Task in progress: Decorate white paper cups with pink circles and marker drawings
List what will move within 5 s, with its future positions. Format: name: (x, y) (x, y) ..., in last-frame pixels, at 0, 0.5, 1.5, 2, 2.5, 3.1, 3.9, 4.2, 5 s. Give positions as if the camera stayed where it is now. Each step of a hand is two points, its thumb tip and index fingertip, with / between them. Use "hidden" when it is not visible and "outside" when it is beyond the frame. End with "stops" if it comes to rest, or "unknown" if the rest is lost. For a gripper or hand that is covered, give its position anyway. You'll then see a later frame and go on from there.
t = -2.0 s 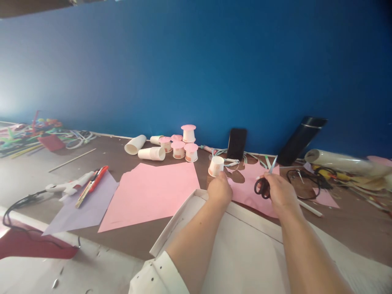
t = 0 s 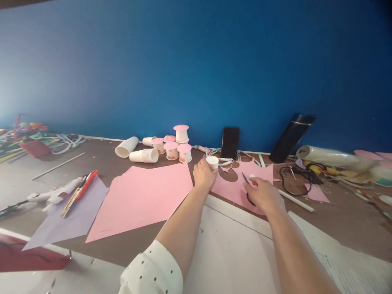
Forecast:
black-handled scissors: (249, 188) (250, 192) (249, 196) stops
white paper cup: (212, 164) (226, 175) (225, 181) (224, 180) (223, 181) (218, 175) stops
white marker: (295, 200) (295, 200) hidden hidden (265, 173) (224, 177) (248, 174) stops
left hand: (215, 169)/(207, 159) (229, 181)/(225, 165) (227, 188)/(224, 172) (228, 187)/(224, 169) (228, 173)/(218, 158) (230, 169)/(230, 171) (234, 170)/(233, 180) (236, 175)/(232, 178) (235, 174)/(231, 178)

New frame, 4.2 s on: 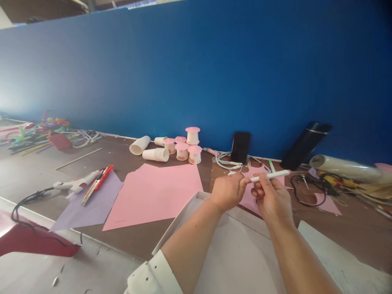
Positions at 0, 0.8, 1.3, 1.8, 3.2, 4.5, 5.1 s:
white marker: (270, 176) (273, 176) (274, 177) (279, 177) stops
left hand: (249, 178)/(243, 182) (248, 178)/(242, 182) (252, 182)/(242, 184) (252, 180)/(248, 190) (256, 185)/(247, 183) (258, 184)/(255, 195) (279, 207)/(276, 225)
right hand: (261, 172)/(254, 175) (262, 174)/(257, 176) (260, 173)/(256, 177) (266, 174)/(261, 179) (262, 171)/(259, 179) (264, 173)/(259, 182) unknown

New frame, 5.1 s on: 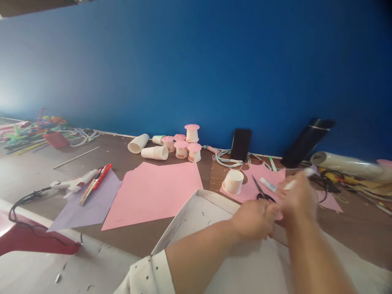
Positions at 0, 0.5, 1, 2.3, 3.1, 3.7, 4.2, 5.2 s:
white paper cup: (233, 181) (233, 181) (233, 181) (248, 187) (247, 187) (238, 167) (246, 184) (245, 185)
white marker: (280, 176) (280, 176) (266, 179) (266, 183) (263, 184) (280, 178) (277, 179) (272, 181)
left hand: (281, 206)/(278, 224) (219, 165)/(216, 169) (216, 168)/(212, 164) (243, 191)/(242, 170) (243, 192)/(244, 172) (229, 163)/(222, 154) (244, 186)/(240, 167) (245, 191)/(243, 171)

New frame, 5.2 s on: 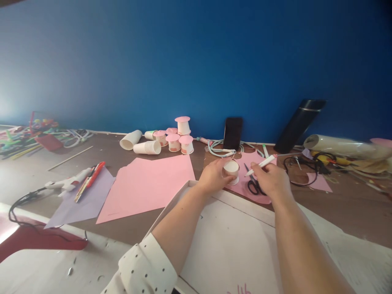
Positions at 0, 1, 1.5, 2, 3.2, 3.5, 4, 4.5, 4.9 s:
white marker: (260, 166) (258, 167) (257, 167) (284, 167) (284, 171) (269, 170) (261, 174) (261, 174) (257, 175)
left hand: (234, 177)/(232, 158) (235, 179)/(234, 159) (235, 180)/(234, 159) (234, 180)/(234, 160) (230, 167)/(219, 152) (209, 168)/(207, 170) (200, 163)/(198, 165) (212, 178)/(209, 176) (215, 181)/(212, 180)
right hand: (252, 164)/(254, 173) (248, 166)/(252, 175) (246, 168)/(250, 177) (275, 164)/(275, 158) (281, 170)/(287, 163) (264, 170)/(265, 166) (254, 174)/(256, 170) (253, 175)/(256, 170) (249, 177)/(253, 172)

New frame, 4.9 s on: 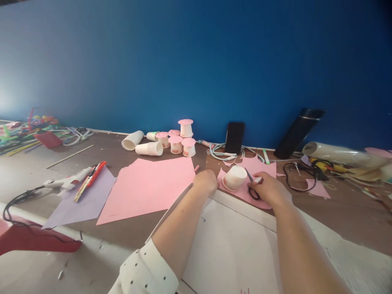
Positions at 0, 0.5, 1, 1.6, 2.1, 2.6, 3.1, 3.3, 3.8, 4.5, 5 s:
black-handled scissors: (253, 188) (249, 191) (252, 190) (277, 185) (280, 192) hidden hidden hidden hidden (292, 192) (292, 192)
white marker: (258, 180) (251, 179) (254, 178) (289, 175) (288, 181) (267, 178) (261, 181) (261, 184) (261, 181) (260, 178) (249, 181)
pink paper with circular cutouts: (247, 185) (254, 170) (254, 170) (246, 181) (246, 181) (246, 181) (243, 182) (243, 181) (241, 182) (244, 181) (253, 190)
small white glue stick: (266, 182) (266, 182) (266, 182) (266, 182) (266, 182) (262, 182) (258, 181) (256, 181) (257, 179) (257, 177) (245, 180)
left hand: (217, 184)/(214, 183) (219, 181)/(215, 182) (219, 175)/(217, 176) (210, 173)/(211, 175) (208, 170)/(208, 169) (209, 172)/(208, 170) (212, 177)/(212, 165) (212, 174)/(213, 161) (210, 172)/(211, 170) (252, 198)/(243, 197) (241, 201)/(241, 201)
right hand: (250, 181)/(254, 176) (247, 180)/(251, 176) (251, 181)/(256, 174) (278, 177)/(286, 171) (281, 180)/(289, 176) (256, 177)/(264, 174) (255, 183)/(258, 181) (255, 185)/(259, 183) (254, 183)/(260, 180) (256, 181)/(258, 175) (246, 185)/(245, 179)

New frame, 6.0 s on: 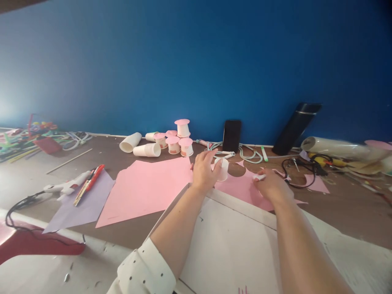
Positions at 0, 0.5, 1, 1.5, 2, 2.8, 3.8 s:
white paper cup: (221, 169) (222, 169) (224, 170) (226, 171) (226, 173) stops
white marker: (260, 177) (255, 170) stops
left hand: (220, 160)/(218, 150) (227, 169)/(219, 152) (226, 169)/(223, 157) (229, 171)/(227, 160) (228, 173)/(225, 159) (229, 173)/(226, 159) (229, 177)/(228, 162)
right hand: (254, 178)/(258, 174) (247, 163)/(246, 163) (248, 163)/(246, 164) (248, 164)/(246, 165) (247, 165)/(245, 166) stops

